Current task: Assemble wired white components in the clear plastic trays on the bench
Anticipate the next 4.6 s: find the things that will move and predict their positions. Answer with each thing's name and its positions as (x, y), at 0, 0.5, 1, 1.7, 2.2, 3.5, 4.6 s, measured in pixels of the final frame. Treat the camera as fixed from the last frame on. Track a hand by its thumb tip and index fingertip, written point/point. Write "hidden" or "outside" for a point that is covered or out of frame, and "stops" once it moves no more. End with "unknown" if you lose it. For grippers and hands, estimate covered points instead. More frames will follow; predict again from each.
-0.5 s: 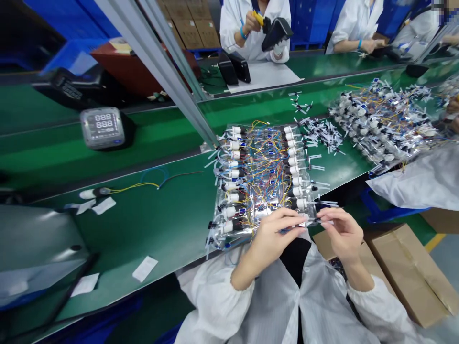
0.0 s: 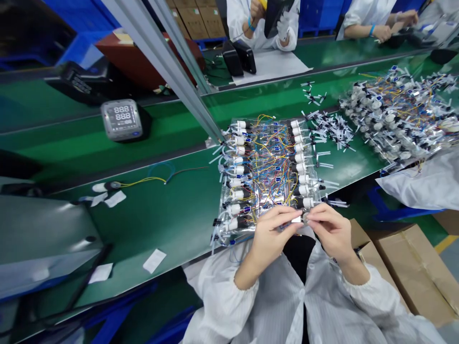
white and black wired pump with clear tubes: (303, 219) (303, 222) (303, 226) (306, 225) (307, 229) (327, 183) (310, 157)
left hand: (301, 222)/(304, 215) (301, 224)/(302, 217) (301, 231)/(305, 225) (301, 232)/(305, 226) (303, 233)/(308, 223) (288, 215)/(287, 183) (303, 237)/(283, 238)
right hand: (309, 222)/(307, 219) (305, 222)/(306, 218) (303, 225)/(306, 225) (306, 226)/(309, 226) (310, 227)/(309, 230) (372, 172)/(380, 171) (348, 140)/(355, 143)

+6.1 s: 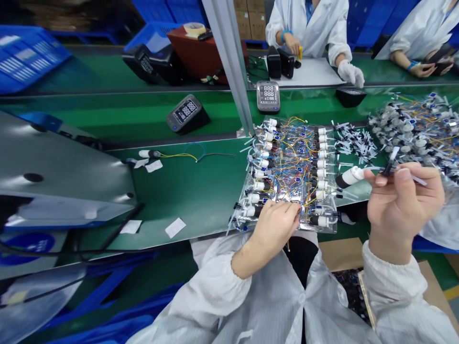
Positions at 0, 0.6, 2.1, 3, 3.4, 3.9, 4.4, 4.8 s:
white and black wired pump with clear tubes: (351, 177) (352, 180) (353, 189) (338, 207) stops
left hand: (295, 215)/(296, 215) (296, 211)/(299, 210) (291, 209)/(295, 211) (289, 207)/(291, 211) (293, 210)/(295, 210) stops
right hand: (400, 169)/(406, 174) (401, 174)/(407, 179) (388, 190)/(391, 190) (357, 205)/(358, 206) (353, 204)/(354, 207) stops

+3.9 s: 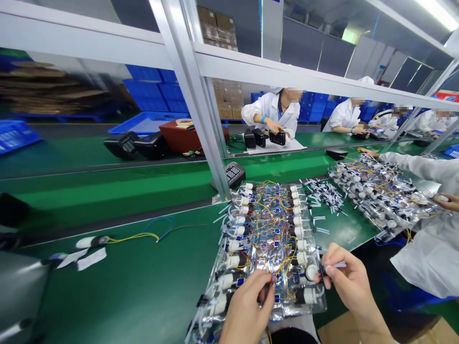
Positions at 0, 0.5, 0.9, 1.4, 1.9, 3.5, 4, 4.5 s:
white and black wired pump with clear tubes: (313, 272) (312, 272) (313, 272) (321, 271) (342, 257) (314, 308) (319, 303) (324, 298)
left hand: (271, 284)/(276, 287) (273, 287)/(278, 289) (272, 287)/(276, 280) (259, 275)/(266, 275) (271, 276)/(271, 282) (273, 282)/(276, 280) (274, 284)/(277, 286) (271, 286)/(278, 275)
right hand: (328, 268)/(328, 269) (329, 268)/(330, 269) (329, 268)/(330, 268) (346, 263)/(347, 266) (384, 258)/(386, 256) (399, 343)/outside unknown

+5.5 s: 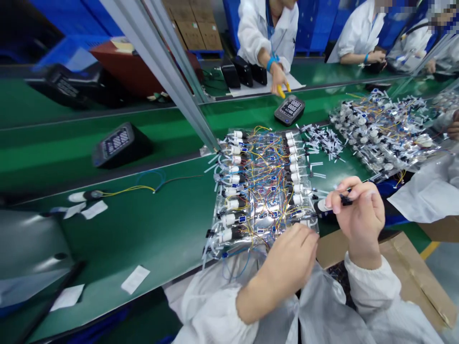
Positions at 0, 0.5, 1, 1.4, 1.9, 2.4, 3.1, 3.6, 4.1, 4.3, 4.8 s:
white and black wired pump with clear tubes: (324, 204) (311, 207) (309, 205) (312, 205) (308, 203) (315, 207) (304, 207) (314, 212) (302, 215) (298, 216) (295, 219)
left hand: (312, 246)/(320, 243) (299, 217)/(306, 212) (304, 212)/(308, 209) (299, 230)/(299, 231) (291, 237)/(296, 232) (271, 221)/(269, 202) (270, 226)/(268, 209) (263, 220)/(266, 219) (263, 227)/(264, 230) (275, 241)/(271, 237) (271, 232)/(272, 237)
right hand: (367, 192)/(352, 201) (351, 194)/(338, 206) (353, 192)/(341, 206) (356, 186)/(344, 200) (349, 185)/(336, 198) (370, 190)/(352, 201) (300, 206)/(293, 207) (340, 203)/(324, 203) unknown

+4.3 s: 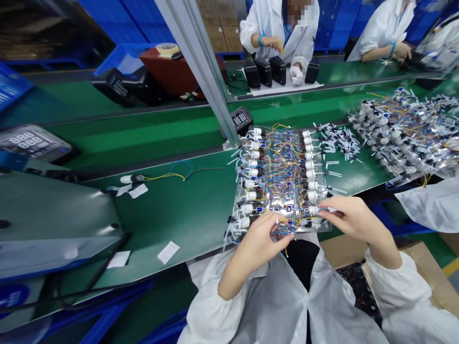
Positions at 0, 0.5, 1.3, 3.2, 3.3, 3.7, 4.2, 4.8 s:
white and black wired pump with clear tubes: (314, 210) (309, 214) (303, 218) hidden hidden (150, 188) (194, 171) (137, 158)
white and black wired pump: hidden hidden hidden hidden (63, 180) (104, 221) (119, 235) (119, 235)
left hand: (290, 232)/(287, 227) (286, 223)/(287, 228) (291, 222)/(292, 214) (228, 231)/(226, 224) (186, 235)/(180, 226) (92, 219)/(55, 198) (164, 246)/(158, 239) (164, 275)/(182, 271)
right hand: (322, 214)/(317, 211) (307, 222)/(310, 223) (302, 221)/(300, 223) unknown

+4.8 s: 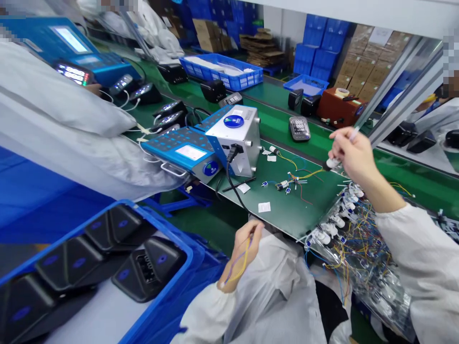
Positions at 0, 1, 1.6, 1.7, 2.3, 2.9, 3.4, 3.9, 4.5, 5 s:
white and black wired pump with clear tubes: (332, 163) (353, 167) (321, 177) (323, 174) (321, 167) (323, 159) (322, 157) (333, 160) (323, 180) (317, 193)
white and black wired pump: hidden (315, 189) (319, 168) (320, 163) (300, 163) (304, 169) (310, 173) (291, 172) (323, 184) outside
left hand: (262, 225)/(264, 231) (326, 160)/(324, 158) (315, 122)/(311, 126) (311, 110)/(307, 116) (305, 108)/(299, 113) (306, 118)/(299, 124) (305, 132)/(300, 137) (293, 120)/(287, 126) (350, 125)/(333, 130) (402, 276)/(389, 261)
right hand: (335, 133)/(333, 138) (349, 143)/(351, 140) (346, 133)/(345, 139) (351, 126)/(349, 132) (350, 119)/(352, 125) (356, 111)/(359, 121) (376, 82)/(374, 99) (369, 108)/(370, 115) (307, 193)/(305, 169) (442, 305)/(449, 305)

